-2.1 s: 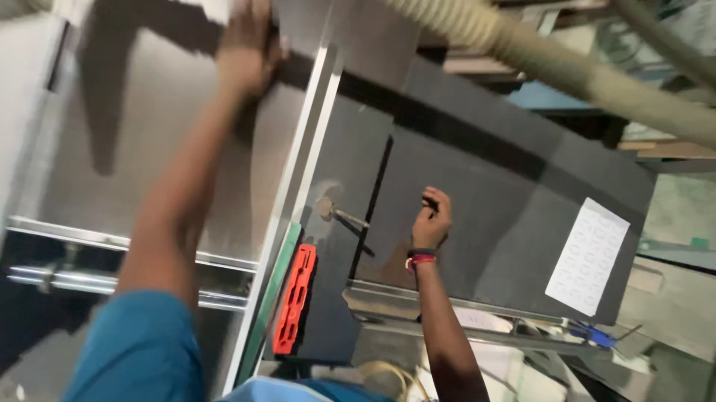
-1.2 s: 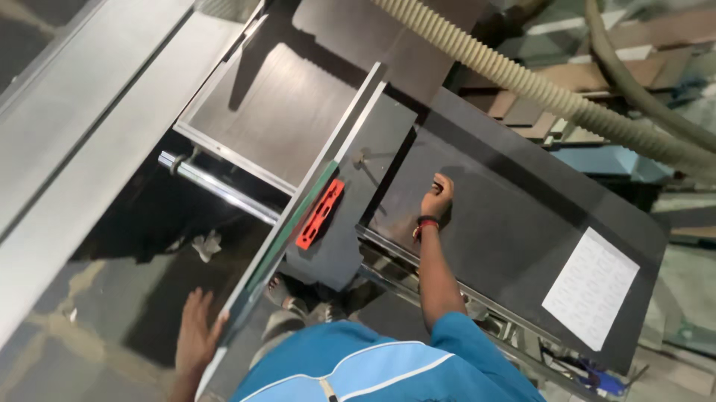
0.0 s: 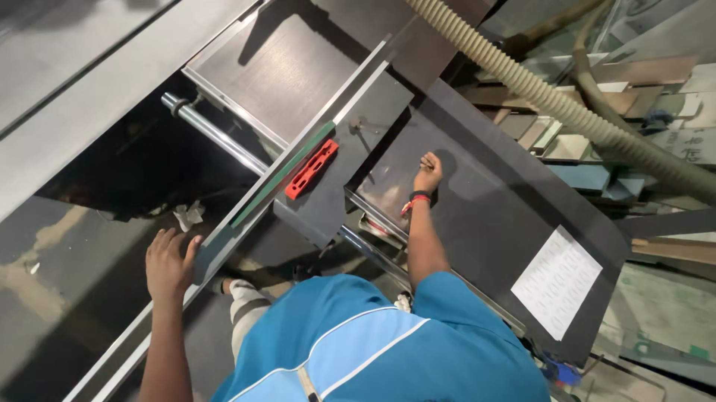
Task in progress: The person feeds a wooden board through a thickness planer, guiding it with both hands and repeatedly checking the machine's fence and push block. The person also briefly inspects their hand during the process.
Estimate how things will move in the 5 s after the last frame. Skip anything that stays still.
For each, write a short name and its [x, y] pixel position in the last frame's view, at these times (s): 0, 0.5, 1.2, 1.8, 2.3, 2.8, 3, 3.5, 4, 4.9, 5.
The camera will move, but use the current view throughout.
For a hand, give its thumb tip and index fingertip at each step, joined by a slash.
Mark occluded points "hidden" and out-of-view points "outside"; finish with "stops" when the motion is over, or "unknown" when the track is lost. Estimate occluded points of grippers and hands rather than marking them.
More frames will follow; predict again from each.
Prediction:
wooden board: hidden hidden hidden hidden hidden hidden [4, 212] [147, 197] [165, 203] [165, 182] [163, 170]
left hand: [199, 237]/[183, 232] [203, 236]/[187, 236] [205, 238]/[189, 239] [208, 235]/[190, 237] [209, 235]/[190, 237] [209, 235]/[190, 238] [210, 236]/[189, 236] [198, 238]/[165, 230] [194, 251]/[163, 243] [186, 284]/[179, 238] [192, 279]/[187, 231]
right hand: [427, 150]/[433, 132] [402, 165]/[413, 148] [295, 177]/[298, 144] [278, 189]/[278, 162] [273, 190]/[275, 163] [284, 191]/[278, 157] [286, 188]/[280, 148] [294, 182]/[288, 126] [295, 187]/[298, 135] [437, 185]/[448, 168] [452, 196]/[467, 181]

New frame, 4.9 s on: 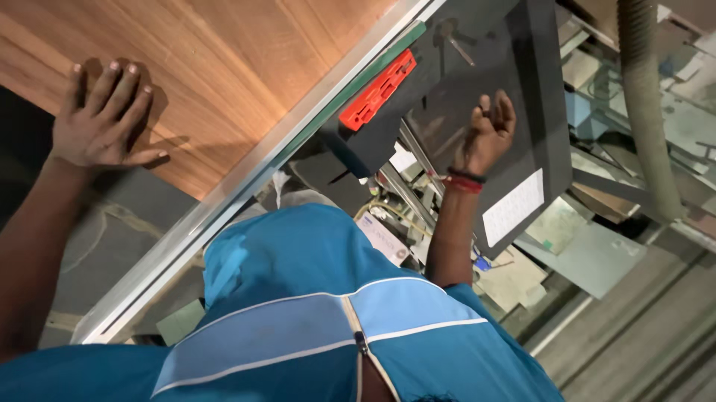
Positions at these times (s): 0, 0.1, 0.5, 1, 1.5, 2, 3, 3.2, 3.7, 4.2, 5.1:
wooden board: [207, 78] [212, 62] outside outside outside hidden hidden hidden hidden hidden hidden
left hand: [168, 152]/[147, 88] [179, 151]/[163, 83] [226, 113]/[225, 33] outside outside outside [208, 136]/[167, 117] [209, 133]/[168, 115] stops
right hand: [485, 107]/[505, 91] [484, 113]/[504, 100] [460, 95]/[494, 97] [440, 111]/[473, 113] [423, 121]/[454, 123] [426, 112]/[457, 114] [452, 73]/[482, 80] stops

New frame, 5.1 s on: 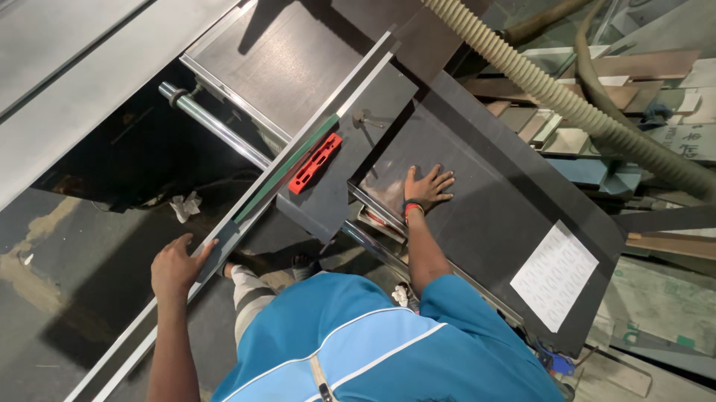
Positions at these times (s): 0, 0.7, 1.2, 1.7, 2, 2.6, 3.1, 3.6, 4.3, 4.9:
left hand: [216, 241]/[188, 236] [219, 237]/[190, 232] [220, 238]/[192, 232] [222, 237]/[193, 233] [224, 235]/[195, 232] [217, 241]/[189, 235] [215, 241]/[187, 235] [216, 240]/[188, 234] [221, 234]/[192, 230] [226, 223]/[198, 220]

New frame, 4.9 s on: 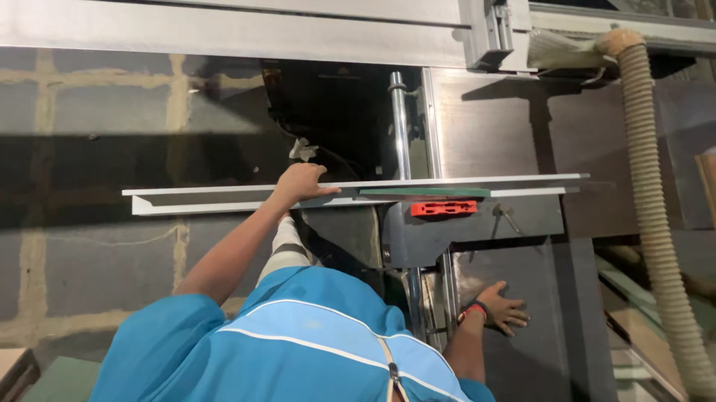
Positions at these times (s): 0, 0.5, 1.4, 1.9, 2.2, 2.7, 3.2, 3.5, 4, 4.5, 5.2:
left hand: [338, 192]/[321, 171] [334, 194]/[320, 172] [328, 195]/[311, 175] [322, 196]/[309, 175] [321, 196]/[307, 175] [329, 196]/[313, 175] [335, 195]/[319, 174] [343, 188]/[325, 174] [349, 182]/[327, 172] [347, 187]/[325, 175] [345, 189]/[323, 176]

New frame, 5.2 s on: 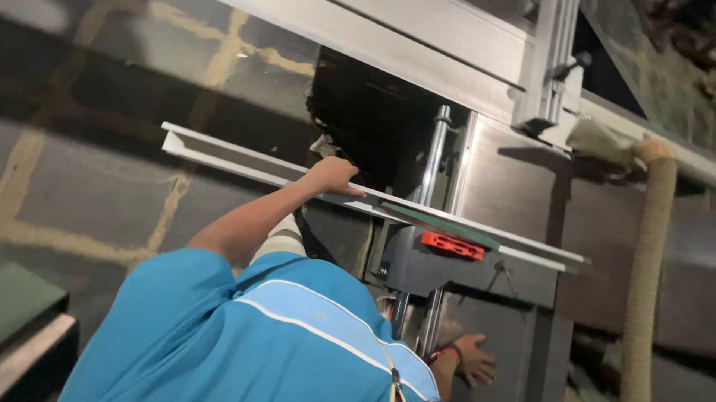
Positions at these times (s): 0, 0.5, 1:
left hand: [365, 197]/[347, 177] [360, 201]/[340, 184] [343, 198]/[335, 174]

